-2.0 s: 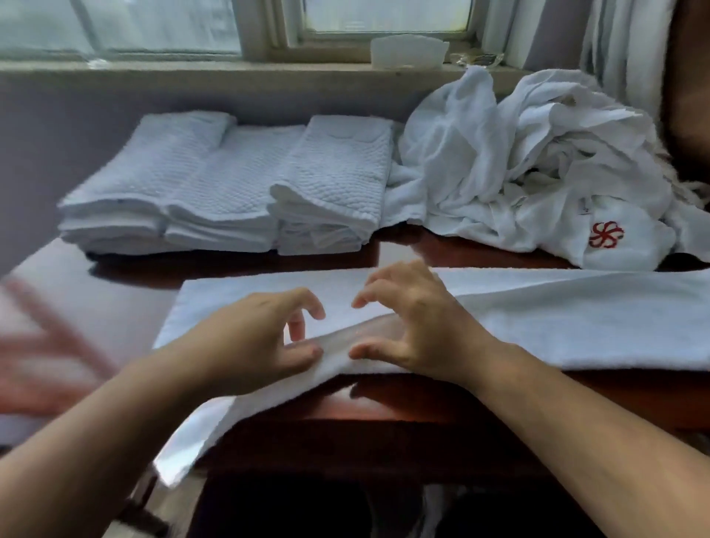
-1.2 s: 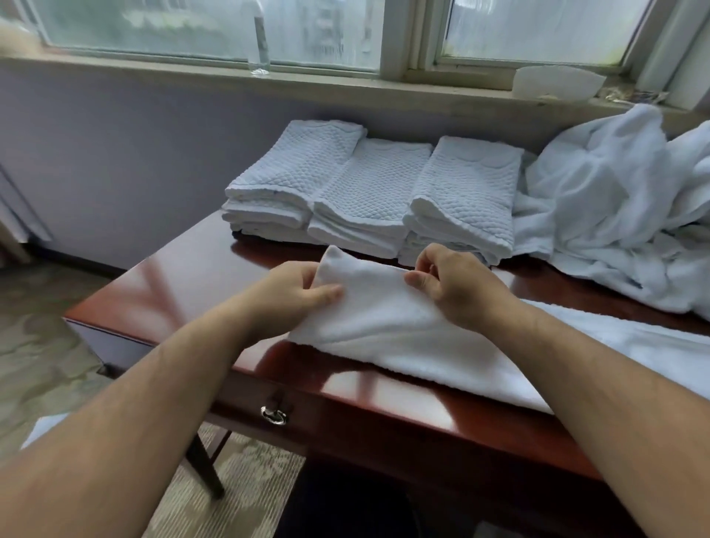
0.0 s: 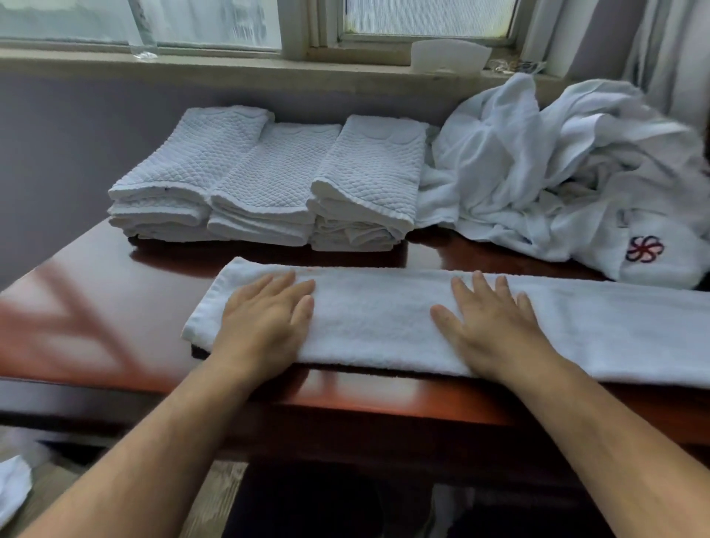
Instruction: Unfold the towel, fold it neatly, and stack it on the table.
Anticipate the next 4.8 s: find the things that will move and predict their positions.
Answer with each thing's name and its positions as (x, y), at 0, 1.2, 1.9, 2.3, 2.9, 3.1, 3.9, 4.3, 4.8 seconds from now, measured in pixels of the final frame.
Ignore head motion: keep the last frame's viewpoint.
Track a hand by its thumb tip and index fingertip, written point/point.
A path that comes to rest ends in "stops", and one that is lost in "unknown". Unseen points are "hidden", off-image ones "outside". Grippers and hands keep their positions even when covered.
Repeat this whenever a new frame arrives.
white towel with red flower logo: (544, 325) (508, 330) (556, 304) (624, 334) (630, 334) (608, 336) (575, 331) (468, 337) (353, 326)
left hand: (307, 296)/(309, 276) (294, 197)/(269, 158) (530, 273)/(542, 247) (612, 330)/(614, 289) (591, 312)/(581, 275) (582, 318)/(572, 277) (457, 310)/(467, 288) (348, 339)/(363, 315) (266, 315)/(276, 266)
right hand: (435, 305)/(453, 275) (405, 240)/(379, 266) (633, 240)/(590, 253) outside outside (640, 305)/(653, 285) (494, 362)/(493, 362) (401, 431)/(399, 374) (373, 268)/(364, 263)

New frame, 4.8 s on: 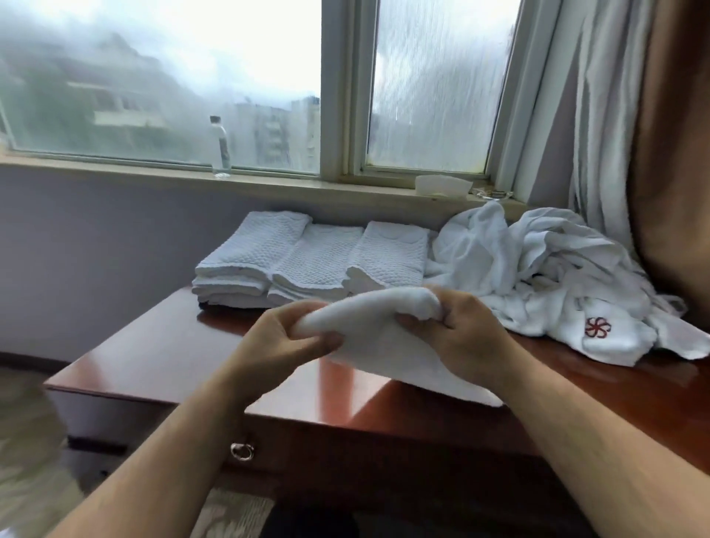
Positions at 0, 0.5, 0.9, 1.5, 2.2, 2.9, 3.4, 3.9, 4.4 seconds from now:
white towel with red flower logo: (394, 338) (347, 266) (306, 259) (264, 266) (248, 249) (259, 240) (259, 226) (292, 225) (292, 225)
left hand: (341, 336)/(340, 313) (329, 245)/(344, 251) (292, 290)/(302, 290) (242, 249)/(253, 257) (231, 241)/(230, 237) (229, 231)/(218, 219) (261, 237)/(258, 235) (444, 262)/(449, 251) (493, 305)/(498, 291)
right hand: (401, 313)/(396, 310) (390, 125)/(384, 141) (332, 153)/(327, 162) (286, 202)/(285, 194) (276, 205)/(281, 226) (288, 211)/(291, 219) (301, 231)/(302, 239) (506, 279)/(501, 280) (529, 317)/(526, 316)

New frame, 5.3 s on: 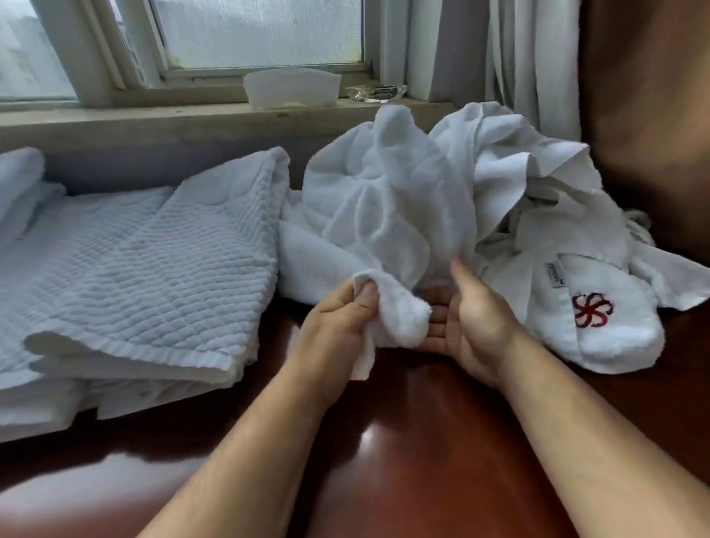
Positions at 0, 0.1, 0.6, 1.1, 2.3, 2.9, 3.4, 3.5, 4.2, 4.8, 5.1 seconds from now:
white towel with purple flower logo: (355, 283) (361, 289) (354, 321) (343, 269) (351, 321) (358, 393) (358, 391) (392, 406) (323, 412) stops
folded white quilted towel: (177, 272) (177, 272) (177, 272) (177, 272) (177, 272) (177, 272) (195, 274) (192, 275) (210, 278) (203, 272) (172, 261)
left hand: (377, 287)/(398, 291) (374, 291)/(395, 292) (346, 259)/(322, 243) (333, 264)/(362, 251) (344, 332)/(376, 301) (208, 244)/(210, 266) (204, 250)/(192, 234) (202, 248)/(192, 233) (197, 246)/(169, 229) (166, 251)/(142, 242) (171, 254)/(180, 239)
right hand: (448, 252)/(396, 299) (440, 253)/(393, 295) (436, 257)/(376, 272) (429, 225)/(376, 232) (386, 251)/(394, 253) (342, 353)/(371, 377) (248, 312)/(290, 350) (285, 342)/(320, 369) (268, 232)/(271, 243) (249, 218)/(262, 228) (316, 241)/(320, 258)

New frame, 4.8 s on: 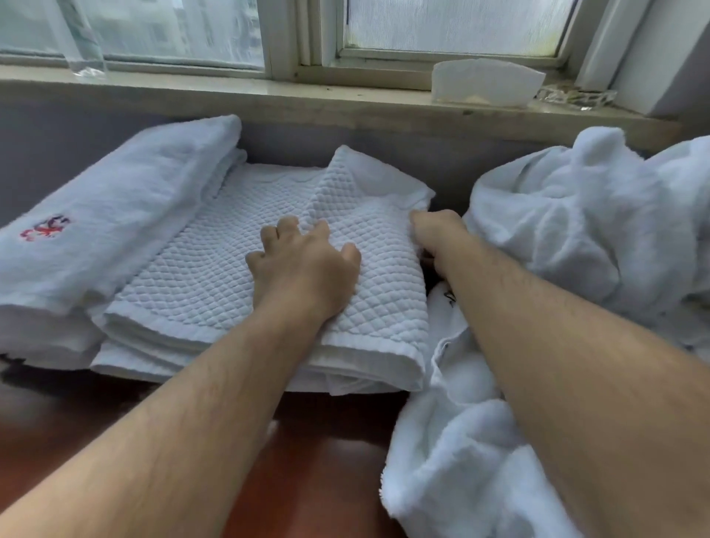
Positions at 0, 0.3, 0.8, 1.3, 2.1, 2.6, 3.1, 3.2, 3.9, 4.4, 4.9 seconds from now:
white towel with purple flower logo: (472, 455) (472, 455) outside outside outside outside outside outside outside outside outside
left hand: (346, 242)/(317, 224) (381, 258)/(389, 243) (563, 425)/(601, 403) outside outside outside outside outside outside/(434, 502) outside/(261, 504) (455, 536)/(420, 481)
right hand: (409, 217)/(413, 227) (508, 268)/(508, 288) outside/(697, 504) outside outside outside unknown

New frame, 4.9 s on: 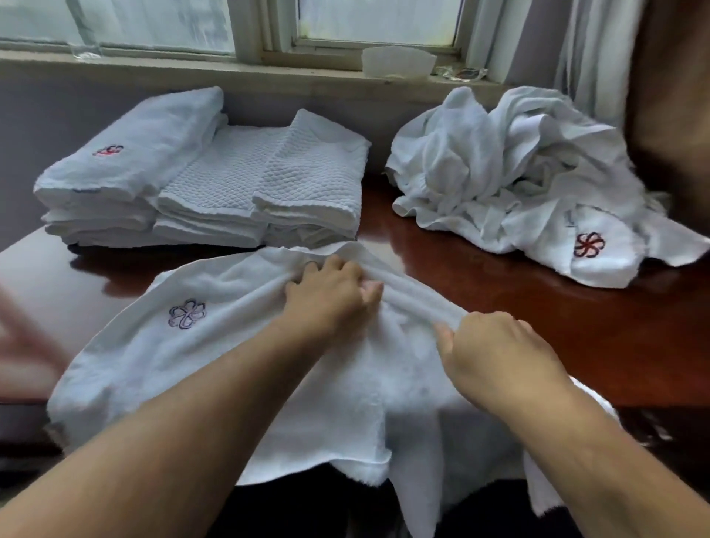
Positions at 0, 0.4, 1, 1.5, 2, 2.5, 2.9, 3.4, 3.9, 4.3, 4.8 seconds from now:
white towel with purple flower logo: (355, 388) (368, 386) (412, 364) (423, 360) (438, 355) (467, 352) (461, 378) (467, 383) (470, 396) (464, 402) (464, 405)
left hand: (372, 284)/(358, 279) (387, 310)/(399, 276) (454, 286)/(457, 264) (457, 295)/(472, 272) (490, 284)/(490, 273) (503, 249)/(486, 250) (529, 313)/(532, 304) (547, 320)/(550, 324) (544, 362)/(571, 349) (544, 360)/(573, 349) (551, 354)/(575, 339)
right hand: (447, 326)/(464, 336) (473, 276)/(468, 278) (521, 284)/(574, 284) (566, 243)/(565, 254) (648, 246)/(632, 251) (669, 257)/(645, 260) (640, 270)/(634, 289) (674, 295)/(680, 327) outside outside (620, 307)/(673, 305)

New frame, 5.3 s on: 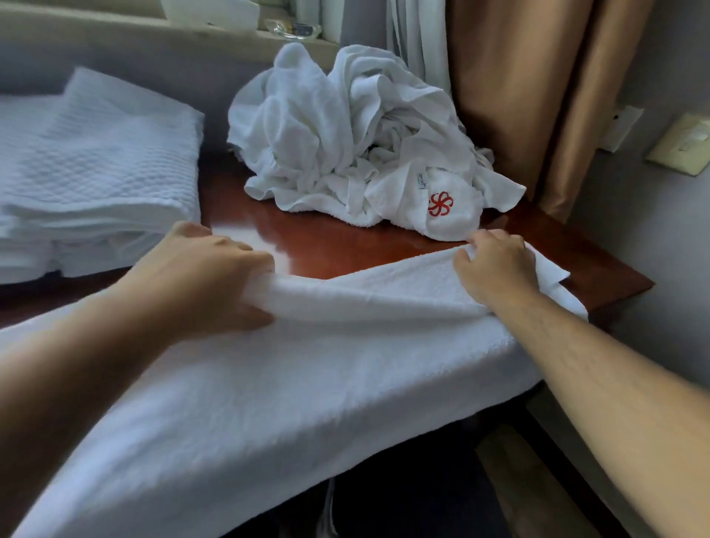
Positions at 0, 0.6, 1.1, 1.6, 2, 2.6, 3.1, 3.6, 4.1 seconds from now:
white towel with purple flower logo: (288, 383) (298, 382) (278, 384) (259, 384) (238, 392) (235, 389) (243, 391) (241, 414) (258, 400)
left hand: (278, 316)/(261, 282) (98, 334)/(95, 281) (107, 310)/(116, 307) outside outside outside outside outside (179, 376)/(168, 354)
right hand: (464, 247)/(474, 241) (175, 327)/(169, 298) (137, 378)/(150, 372) (93, 383)/(119, 340) outside/(41, 487) (3, 479)/(36, 403) (53, 426)/(51, 404) (85, 392)/(103, 393) (229, 323)/(240, 322)

